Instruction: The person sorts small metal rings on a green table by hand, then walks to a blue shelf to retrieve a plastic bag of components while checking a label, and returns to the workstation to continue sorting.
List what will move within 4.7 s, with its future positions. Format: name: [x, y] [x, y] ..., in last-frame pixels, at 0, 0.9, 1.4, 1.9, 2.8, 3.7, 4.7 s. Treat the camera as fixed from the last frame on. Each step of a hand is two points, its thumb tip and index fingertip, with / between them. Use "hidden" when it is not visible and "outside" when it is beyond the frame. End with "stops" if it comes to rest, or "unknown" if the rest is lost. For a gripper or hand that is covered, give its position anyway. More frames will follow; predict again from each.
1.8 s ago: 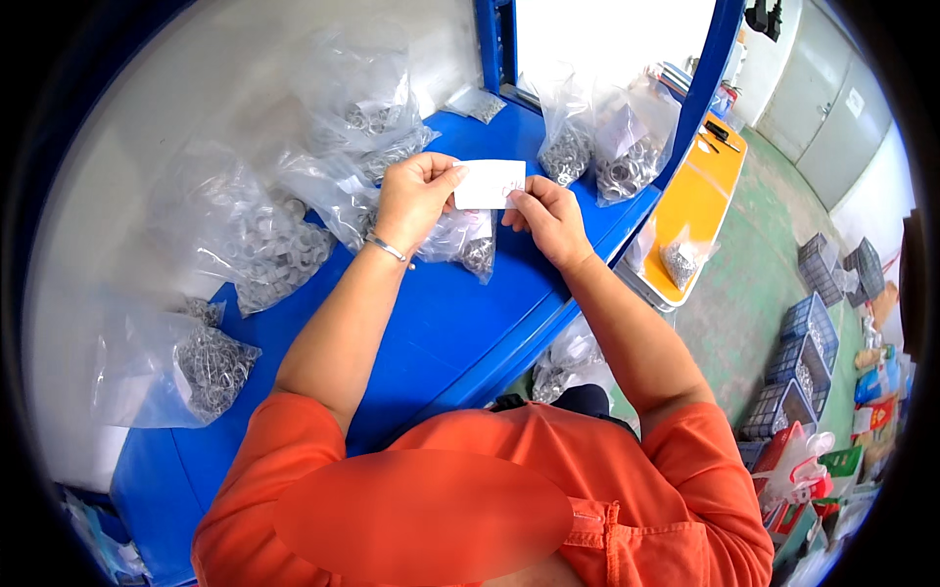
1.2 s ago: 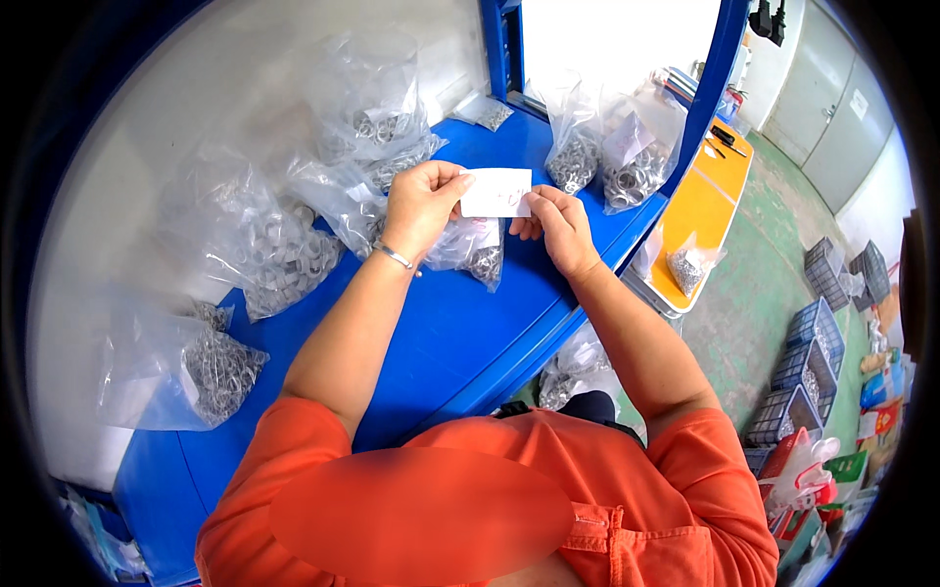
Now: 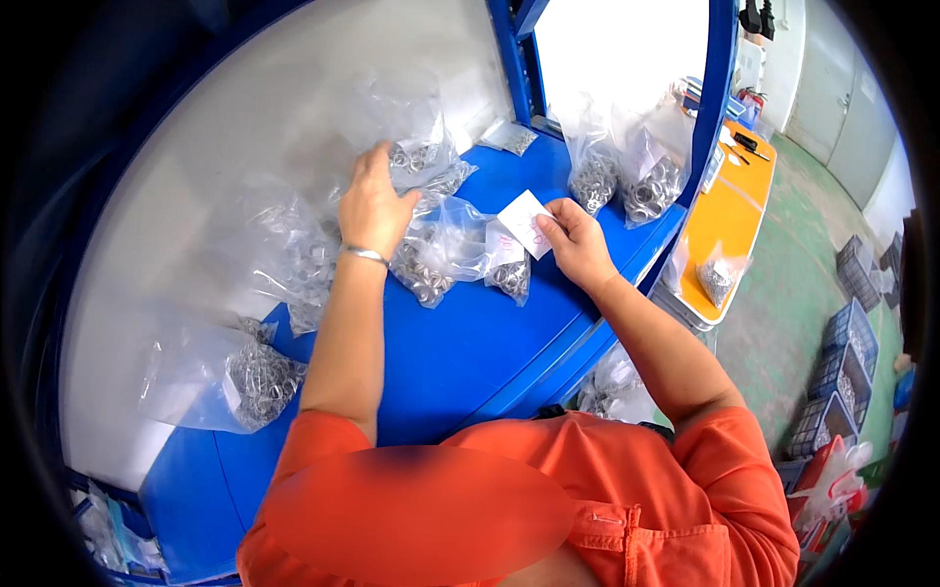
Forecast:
white paper label: [526, 223] [409, 89] [439, 155] [442, 168] hidden [447, 144] hidden
large clear bag of metal rings: [413, 142] [415, 139] [427, 143] [424, 158] [418, 153] [421, 149] [465, 122]
left hand: [413, 197]/[393, 151] [396, 149]/[385, 151] [406, 139]/[396, 135] [398, 144]/[388, 144] [448, 263]/[433, 243] [446, 240]/[432, 241] [442, 235]/[431, 238]
right hand: [535, 219]/[537, 218] [428, 88]/[424, 82] [433, 132]/[432, 132] [424, 163]/[427, 156] [460, 170]/[465, 155] [383, 85]/[402, 88] outside

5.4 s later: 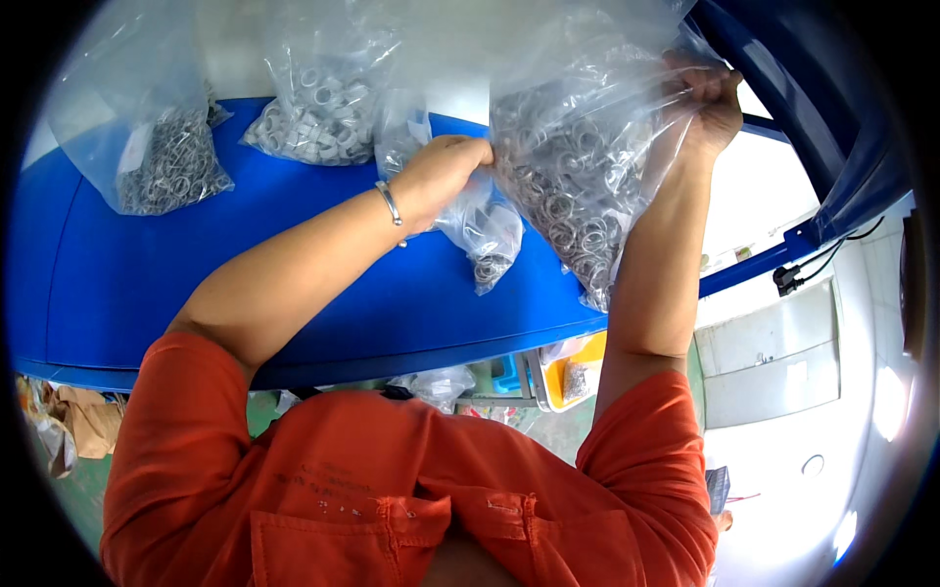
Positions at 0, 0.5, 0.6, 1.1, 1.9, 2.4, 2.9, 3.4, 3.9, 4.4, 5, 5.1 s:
large clear bag of metal rings: [579, 169] [580, 159] [572, 158] [544, 109] [521, 106] [549, 122] [549, 122] [549, 122] [549, 122] hidden hidden hidden
small labeled clear bag of metal parts: [491, 238] [491, 238] [491, 238] [491, 238] [493, 232] [502, 234] [522, 176] [507, 163] [513, 164] hidden hidden hidden
left hand: [486, 152]/[484, 160] [530, 174]/[536, 195] [523, 178]/[530, 190] [458, 212]/[457, 173] [446, 183]/[454, 134] [486, 158]/[510, 129] [553, 101]/[583, 91] [551, 94]/[560, 89] [527, 75]/[542, 68] [472, 472]/[500, 463] [444, 464]/[447, 454] [444, 478]/[445, 468]
right hand: [729, 64]/[724, 80] [728, 81]/[722, 85] [723, 75]/[715, 78] [637, 24]/[624, 21] [591, 63]/[596, 49] [653, 362]/[661, 352] [584, 490]/[582, 488] [514, 549]/[511, 549] [469, 581]/[466, 580] outside outside outside

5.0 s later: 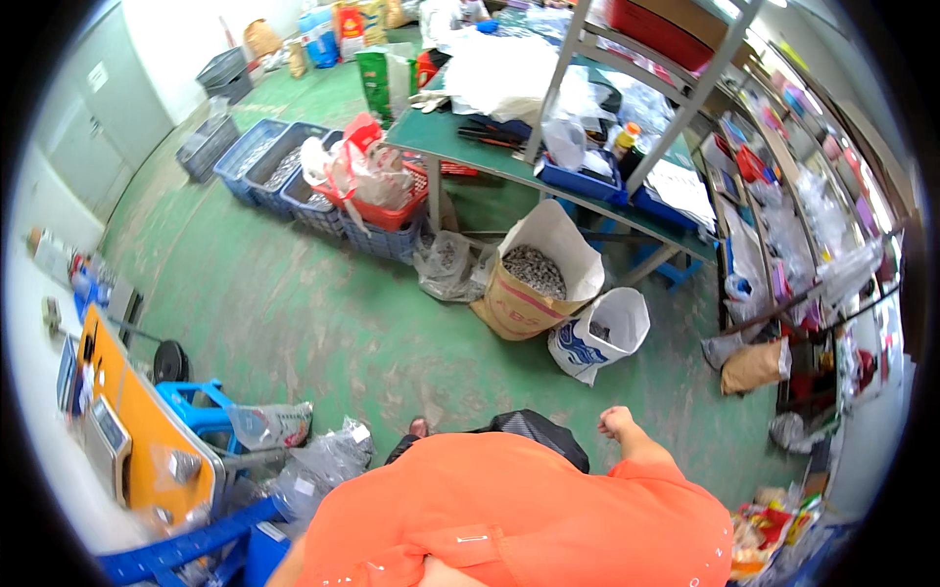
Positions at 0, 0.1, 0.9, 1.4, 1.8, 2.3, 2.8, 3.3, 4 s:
left hand: [334, 507]/[327, 504] [343, 487]/[337, 486] [463, 368]/[457, 364] [574, 353]/[568, 349] [606, 324]/[600, 321] [614, 339]/[610, 341] [655, 352]/[644, 353] [665, 313]/[658, 314] [688, 292]/[683, 294]
right hand: [601, 416]/[597, 419] [605, 433]/[601, 434] [549, 565]/[545, 565] [604, 541]/[604, 540] [647, 518]/[647, 513] [688, 497]/[687, 493] [756, 409]/[754, 408] [762, 371]/[759, 372] [758, 276]/[757, 278]

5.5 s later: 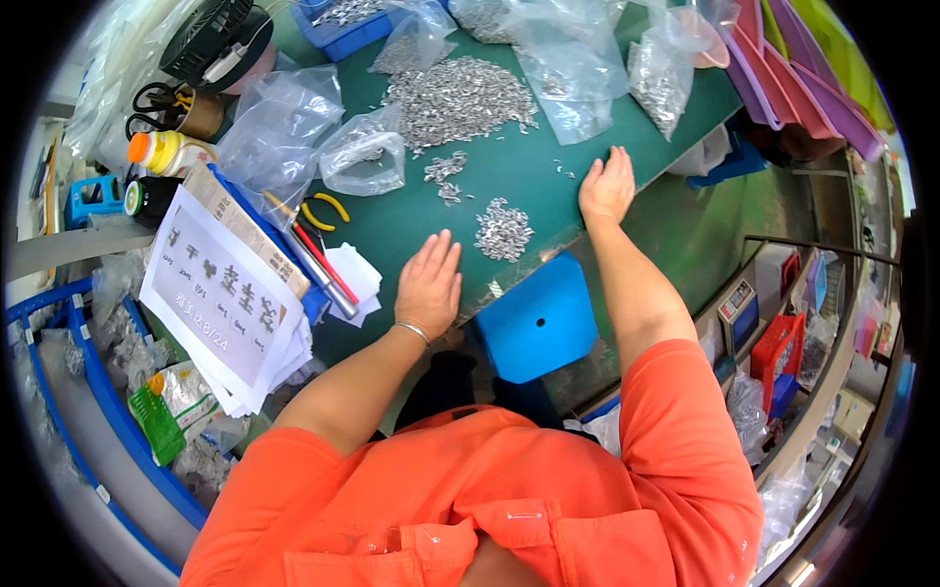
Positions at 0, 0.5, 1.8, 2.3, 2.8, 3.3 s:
left hand: [457, 278]/[456, 245] [462, 280]/[459, 246] [460, 289]/[454, 253] [449, 281]/[446, 247] [445, 269]/[434, 242] [439, 274]/[428, 248]
right hand: [599, 162]/[616, 147] [598, 163]/[613, 148] [620, 178]/[606, 166] [482, 185]/[453, 189] [477, 165]/[454, 172] [464, 178]/[462, 179]

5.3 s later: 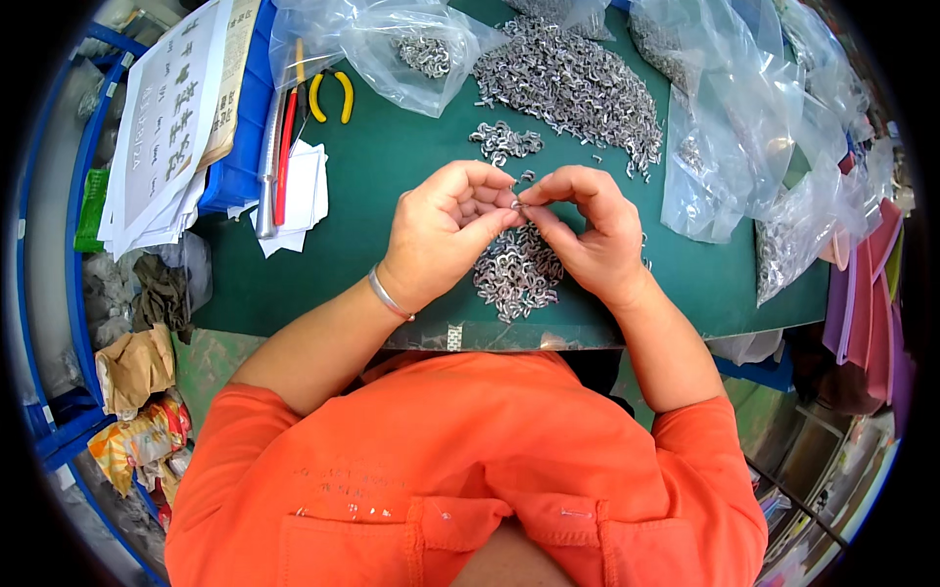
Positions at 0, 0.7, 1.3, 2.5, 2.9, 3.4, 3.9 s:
left hand: [511, 212]/[506, 182] [465, 195]/[471, 187] [471, 186]/[471, 177] [497, 222]/[505, 211] [462, 179]/[467, 169] [468, 187]/[467, 176] [475, 191]/[477, 184]
right hand: [529, 207]/[542, 185] [513, 203]/[510, 190] [543, 199]/[541, 188] [525, 229]/[520, 219] [543, 187]/[540, 177] [548, 182]/[549, 170] [540, 185]/[561, 145]

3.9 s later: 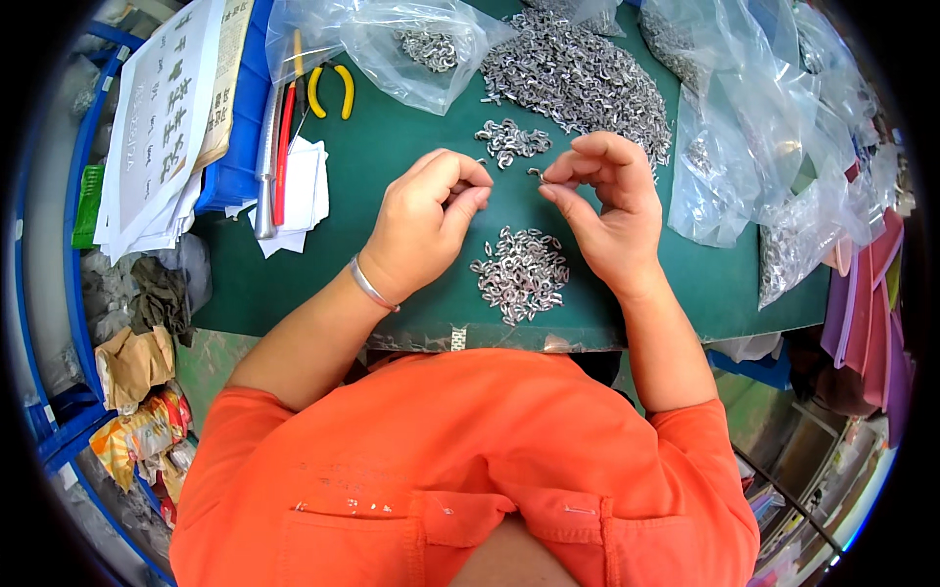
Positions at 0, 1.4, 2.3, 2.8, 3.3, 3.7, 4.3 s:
small open metal ring: hidden [478, 161] [478, 161] [488, 169] [497, 178] hidden hidden
small open metal ring: hidden hidden [507, 184] [508, 188] [524, 185] [536, 183] hidden
left hand: [480, 192]/[482, 185] [487, 197]/[480, 191] [509, 239]/[500, 231] [480, 170]/[483, 164] [486, 167]/[492, 167] [498, 199]/[500, 194] [508, 240]/[508, 234]
right hand: [546, 187]/[569, 148] [535, 204]/[512, 188] [531, 219]/[534, 209] [519, 193]/[522, 182] [537, 205]/[539, 193] [556, 185]/[560, 176] [552, 196]/[554, 186]

